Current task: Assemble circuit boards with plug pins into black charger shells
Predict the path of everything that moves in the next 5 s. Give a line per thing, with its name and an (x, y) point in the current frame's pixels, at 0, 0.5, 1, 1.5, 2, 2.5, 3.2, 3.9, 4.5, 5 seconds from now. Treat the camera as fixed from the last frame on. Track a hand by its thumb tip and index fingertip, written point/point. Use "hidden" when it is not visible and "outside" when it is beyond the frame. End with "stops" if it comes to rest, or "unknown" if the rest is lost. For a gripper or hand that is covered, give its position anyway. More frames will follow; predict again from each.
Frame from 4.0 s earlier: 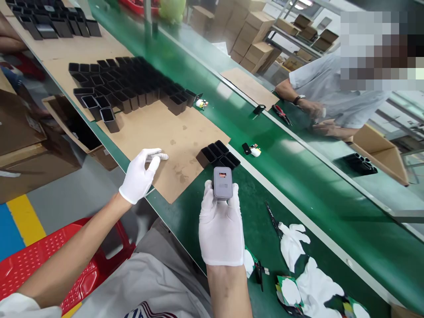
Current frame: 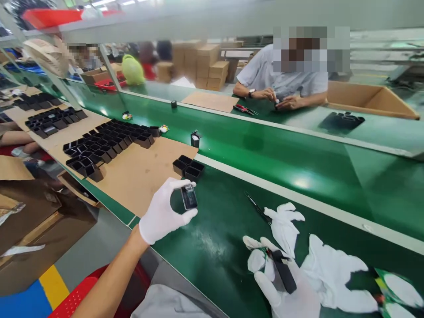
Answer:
black charger shell: (189, 197) (220, 244) (235, 277) (228, 276) (220, 270) (213, 265) (205, 266) (206, 264) stops
green circuit board with white pad and plug pins: hidden (271, 271) (270, 304) (257, 293) (243, 282) (252, 286) (233, 281) (229, 274) (228, 271) (226, 270)
left hand: (190, 204)/(188, 182) (219, 262)/(227, 218) (238, 306)/(248, 254) (240, 306)/(254, 259) (230, 297)/(241, 253) (222, 297)/(222, 247) (219, 300)/(220, 246) (220, 298)/(220, 245) (222, 296)/(220, 244) (220, 291)/(217, 245)

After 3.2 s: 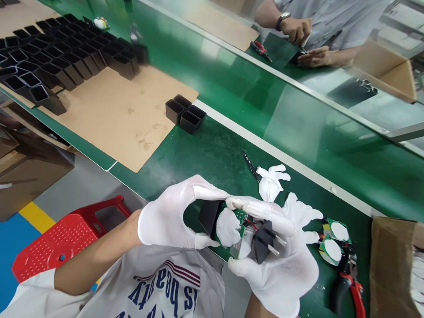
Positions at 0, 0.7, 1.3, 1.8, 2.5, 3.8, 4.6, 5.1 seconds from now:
black charger shell: (209, 217) (209, 215) (208, 213) (206, 213) (209, 216) (129, 144) stops
green circuit board with white pad and plug pins: (237, 231) (232, 223) (229, 220) (227, 220) (219, 216) (135, 137) stops
left hand: (219, 245)/(234, 200) (220, 243)/(231, 199) (222, 242)/(232, 198) (220, 238)/(228, 198) (217, 223)/(224, 200) (134, 146)/(125, 135) (136, 149)/(124, 135) (137, 149)/(124, 134)
right hand: (211, 254)/(244, 209) (209, 243)/(235, 205) (210, 240)/(237, 201) (208, 238)/(232, 201) (223, 205)/(226, 193) (136, 148)/(131, 144) (133, 145)/(133, 132) (132, 144)/(132, 135)

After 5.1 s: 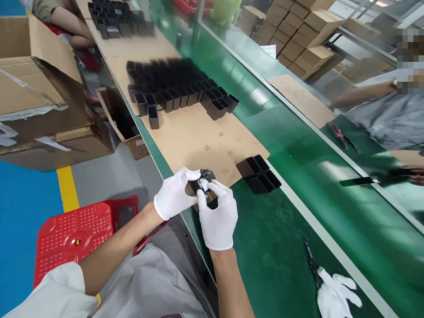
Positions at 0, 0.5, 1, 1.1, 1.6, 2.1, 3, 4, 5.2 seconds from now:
black charger shell: (198, 184) (198, 186) (196, 187) (198, 187) (196, 188) (196, 187) (195, 186) (195, 191) (200, 193)
left hand: (198, 190)/(198, 176) (197, 190)/(199, 177) (198, 189)/(199, 177) (198, 190)/(199, 177) (200, 190)/(199, 178) (198, 191)/(199, 177) (193, 191)/(199, 175) (195, 196)/(200, 180) (203, 200)/(205, 182)
right hand: (202, 189)/(206, 182) (203, 190)/(212, 185) (201, 188)/(205, 180) (202, 188)/(210, 181) (201, 188)/(205, 183) (201, 189)/(204, 184) (200, 192)/(199, 181) (201, 195)/(205, 187) (209, 194)/(207, 188)

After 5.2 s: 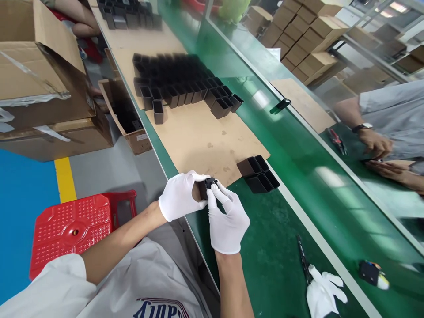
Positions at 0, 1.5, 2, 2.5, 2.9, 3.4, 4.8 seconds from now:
black charger shell: (202, 189) (197, 189) (197, 186) (236, 211) (281, 240) (242, 267) outside
green circuit board with white pad and plug pins: (210, 184) (203, 185) (203, 185) (218, 208) (233, 232) (257, 271) outside
left hand: (204, 196)/(207, 179) (199, 192)/(204, 180) (197, 193)/(199, 176) (222, 212)/(215, 179) (236, 219)/(232, 196) (231, 263)/(259, 254) outside
right hand: (212, 191)/(209, 184) (201, 193)/(197, 183) (198, 190)/(199, 179) unknown

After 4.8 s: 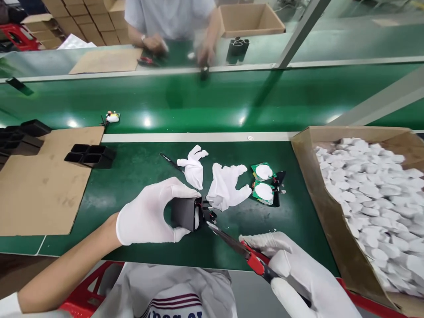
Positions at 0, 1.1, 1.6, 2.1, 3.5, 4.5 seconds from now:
black charger shell: (184, 214) (188, 217) (140, 197) (157, 201) (162, 205) (157, 197)
green circuit board with white pad and plug pins: (202, 214) (206, 214) (240, 203) (234, 205) hidden (219, 205)
green circuit board with white pad and plug pins: (195, 204) (195, 204) (195, 204) (195, 204) (188, 203) (175, 189)
red and black pliers: (255, 260) (243, 236) (279, 234) (266, 240) (295, 210) (295, 210)
left hand: (184, 222)/(198, 196) (184, 224)/(202, 202) (146, 204)/(146, 184) (162, 210)/(160, 188) (174, 208)/(178, 196) (173, 195)/(165, 183)
right hand: (262, 269)/(254, 268) (234, 240)/(249, 254) (277, 239)/(298, 261) (266, 240)/(281, 261) (192, 199)/(179, 202) (173, 188)/(187, 182)

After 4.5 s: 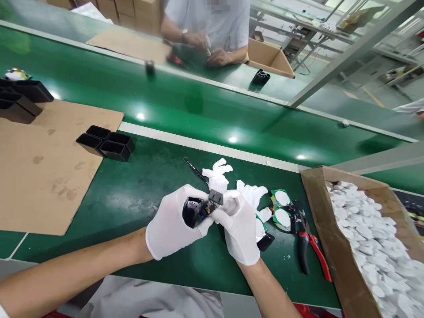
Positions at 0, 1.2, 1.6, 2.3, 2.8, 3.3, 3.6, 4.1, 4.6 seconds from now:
black charger shell: (193, 212) (188, 207) (187, 208) (190, 210) (198, 214) (193, 219) (196, 221) (192, 220) (192, 219)
green circuit board with white pad and plug pins: (209, 206) (212, 204) (213, 210) (216, 217) (240, 219) (219, 226) (222, 227) (212, 226) (210, 224)
left hand: (212, 214)/(205, 198) (209, 200)/(200, 194) (213, 206)/(201, 198) (212, 211)/(204, 198) (215, 246)/(203, 196) (213, 236)/(203, 201) (213, 240)/(204, 203) (213, 240)/(202, 204) (213, 235)/(205, 208)
right hand: (209, 205)/(220, 200) (218, 202)/(207, 191) (229, 198)/(216, 208) (217, 232)/(204, 196) (224, 245)/(231, 195) (201, 254)/(218, 204) (203, 251)/(223, 205) (199, 241)/(209, 205) (211, 221)/(208, 210)

